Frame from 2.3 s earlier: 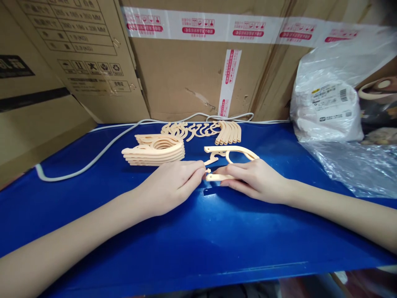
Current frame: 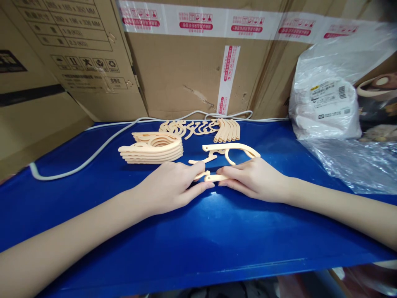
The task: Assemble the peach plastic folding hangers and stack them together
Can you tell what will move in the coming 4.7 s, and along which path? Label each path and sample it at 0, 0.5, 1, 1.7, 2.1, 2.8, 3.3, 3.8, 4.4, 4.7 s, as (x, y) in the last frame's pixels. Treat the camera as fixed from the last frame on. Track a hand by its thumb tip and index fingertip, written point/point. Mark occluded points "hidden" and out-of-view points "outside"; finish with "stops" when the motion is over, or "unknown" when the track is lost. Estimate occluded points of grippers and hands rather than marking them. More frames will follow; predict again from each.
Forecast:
peach folding hanger body: (234, 161) (234, 161) (234, 161) (232, 162) (233, 162) (233, 163) (232, 163) (232, 163) (230, 160) (219, 156)
peach plastic hanger clip: (200, 175) (200, 176) hidden hidden hidden (204, 180) (201, 183) (198, 186) (195, 182) (189, 175)
left hand: (211, 183)/(196, 185) (209, 183)/(196, 183) (209, 179)/(196, 178) (209, 180)/(194, 179) (209, 179)/(195, 178) (207, 179)/(195, 181) (206, 179)/(194, 182) (207, 185)/(194, 188) (208, 184)/(197, 187) (203, 175)/(194, 178)
right hand: (222, 183)/(220, 179) (222, 183)/(220, 179) (222, 182)/(220, 178) (222, 182)/(214, 178) (223, 182)/(215, 181) (223, 183)/(215, 179) (222, 184)/(216, 181) (222, 185)/(214, 181) (223, 185)/(219, 177) (231, 162)/(227, 160)

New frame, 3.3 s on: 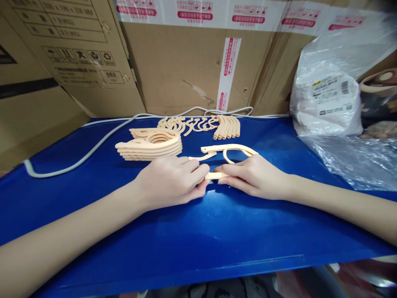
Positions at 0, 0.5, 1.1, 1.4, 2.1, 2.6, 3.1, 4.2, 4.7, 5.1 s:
peach folding hanger body: (233, 160) (232, 159) (230, 156) (219, 152) (224, 157) (226, 161) (227, 160) (229, 158) stops
peach plastic hanger clip: (200, 180) (197, 183) (193, 179) (188, 171) (183, 171) (179, 172) (197, 162) (211, 165) (210, 168) (221, 173)
left hand: (205, 176)/(192, 179) (206, 182)/(192, 185) (207, 181)/(196, 184) (202, 172)/(193, 175) (200, 176)/(208, 165) (194, 193)/(200, 196) (195, 192)/(202, 195) (209, 188)/(211, 188) (214, 193)/(212, 173) (213, 191)/(214, 181)
right hand: (221, 181)/(215, 178) (222, 182)/(214, 178) (223, 182)/(218, 174) (232, 158)/(227, 157) (229, 152)/(225, 155) (230, 151)/(224, 154) (230, 151)/(223, 152) (233, 146)/(223, 149) (231, 147)/(222, 148) (231, 147)/(221, 145)

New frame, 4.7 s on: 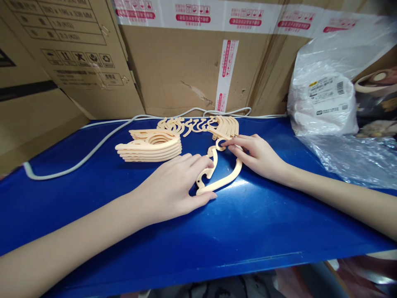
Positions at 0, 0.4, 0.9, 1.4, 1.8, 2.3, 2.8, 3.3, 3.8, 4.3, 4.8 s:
peach folding hanger body: (228, 157) (228, 156) (226, 155) (222, 158) (219, 165) (220, 174) (222, 179) (222, 185) (222, 184) (227, 186) (207, 181)
peach plastic hanger clip: (210, 168) (220, 173) hidden hidden hidden hidden hidden hidden hidden hidden hidden
peach plastic hanger clip: (207, 155) (207, 155) (207, 155) (207, 155) (207, 155) (207, 155) (207, 155) (209, 151) (232, 147) (243, 145) (230, 147)
left hand: (213, 192)/(211, 173) (213, 190)/(214, 181) (211, 186)/(215, 182) (207, 180)/(217, 173) (206, 175)/(212, 170) (210, 181)/(212, 179) (200, 183)/(218, 188) (209, 190)/(217, 190) (215, 203)/(213, 194) (220, 203)/(225, 186) (204, 176)/(199, 178)
right hand: (230, 147)/(221, 149) (230, 147)/(220, 146) (228, 148)/(224, 148) (229, 156)/(224, 156) (228, 165)/(222, 165) (227, 170)/(225, 170) (225, 152)/(220, 146) (226, 148)/(227, 149) (239, 128)/(237, 131) (233, 135)/(226, 137) (229, 149)/(226, 159)

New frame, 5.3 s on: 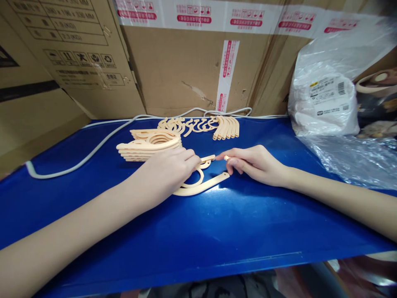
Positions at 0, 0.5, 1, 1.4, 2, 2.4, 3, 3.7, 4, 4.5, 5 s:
peach folding hanger body: (197, 175) (194, 172) (193, 172) (195, 171) (196, 163) (195, 160) (196, 163) (196, 166) stops
peach plastic hanger clip: (228, 160) (229, 158) (224, 154) (225, 154) (227, 160) (229, 160) (231, 165) (234, 169) (235, 169) (235, 170) (236, 172)
left hand: (191, 168)/(196, 167) (187, 164)/(192, 165) (197, 165)/(203, 163) (215, 186)/(212, 177) (210, 169)/(209, 171) (213, 173)/(211, 176) (213, 175)/(213, 174) (213, 176)/(215, 174) (213, 177)/(212, 180) (213, 178)/(217, 176) (214, 179)/(216, 180)
right hand: (229, 162)/(219, 166) (229, 160)/(224, 163) (227, 156)/(225, 160) (229, 157)/(225, 161) (230, 163)/(229, 168) (223, 167)/(228, 170) (225, 170)/(227, 169) (225, 171)/(223, 167) (225, 172)/(222, 168) (225, 174)/(221, 167) (224, 175)/(222, 169)

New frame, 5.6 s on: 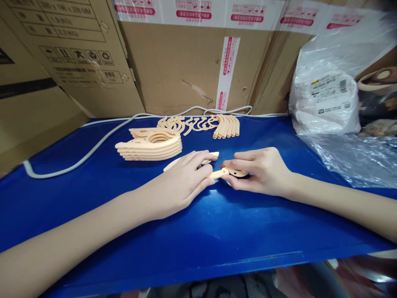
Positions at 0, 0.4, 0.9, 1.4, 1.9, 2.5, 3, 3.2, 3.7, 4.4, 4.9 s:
peach folding hanger body: (197, 166) (198, 170) (199, 176) (203, 177) (201, 171) (202, 175) (201, 175) (201, 174) (203, 175) (213, 169) (215, 168)
peach plastic hanger clip: (237, 173) (240, 176) (246, 169) (251, 182) (222, 156) (209, 185) (212, 183) (213, 180) (207, 181) (202, 172) hidden
left hand: (215, 180)/(212, 184) (216, 180)/(215, 183) (211, 182)/(213, 165) (209, 174)/(211, 161) (209, 169)/(211, 159) (207, 168)/(205, 167) (209, 171)/(209, 168) (209, 166)/(210, 167) (199, 162)/(212, 164) (209, 184)/(216, 156) (216, 189)/(212, 154)
right hand: (224, 176)/(224, 171) (226, 180)/(233, 177) (232, 177)/(247, 175) (240, 219)/(248, 183) (228, 183)/(225, 156) (226, 204)/(221, 183) (225, 192)/(215, 178) (225, 186)/(215, 176) (227, 171)/(215, 168) (224, 184)/(208, 165) (226, 158)/(231, 164)

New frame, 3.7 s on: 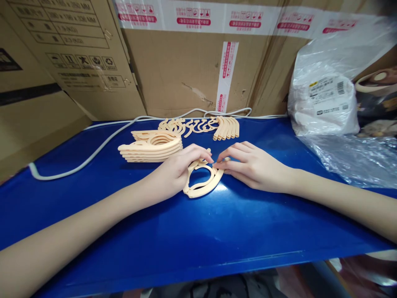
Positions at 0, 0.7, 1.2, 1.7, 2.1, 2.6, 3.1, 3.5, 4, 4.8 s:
peach folding hanger body: (203, 175) (213, 170) (215, 169) (214, 160) (214, 159) (212, 161) (210, 155) (151, 123) (150, 136) (153, 136)
peach plastic hanger clip: (207, 181) (203, 173) hidden hidden hidden hidden hidden hidden hidden hidden
left hand: (200, 163)/(212, 164) (209, 184)/(216, 157) (217, 189)/(212, 155) (217, 183)/(210, 143) (218, 185)/(211, 142) (214, 186)/(213, 142) (211, 177)/(209, 131) (147, 137)/(151, 106) (147, 144)/(152, 121) (150, 147)/(157, 123)
right hand: (227, 172)/(216, 168) (224, 184)/(208, 166) (225, 159)/(231, 165) (229, 152)/(233, 163) (230, 152)/(231, 163) (228, 153)/(234, 164) (239, 135)/(234, 161) (222, 179)/(209, 158) (224, 178)/(211, 158) (226, 178)/(212, 158)

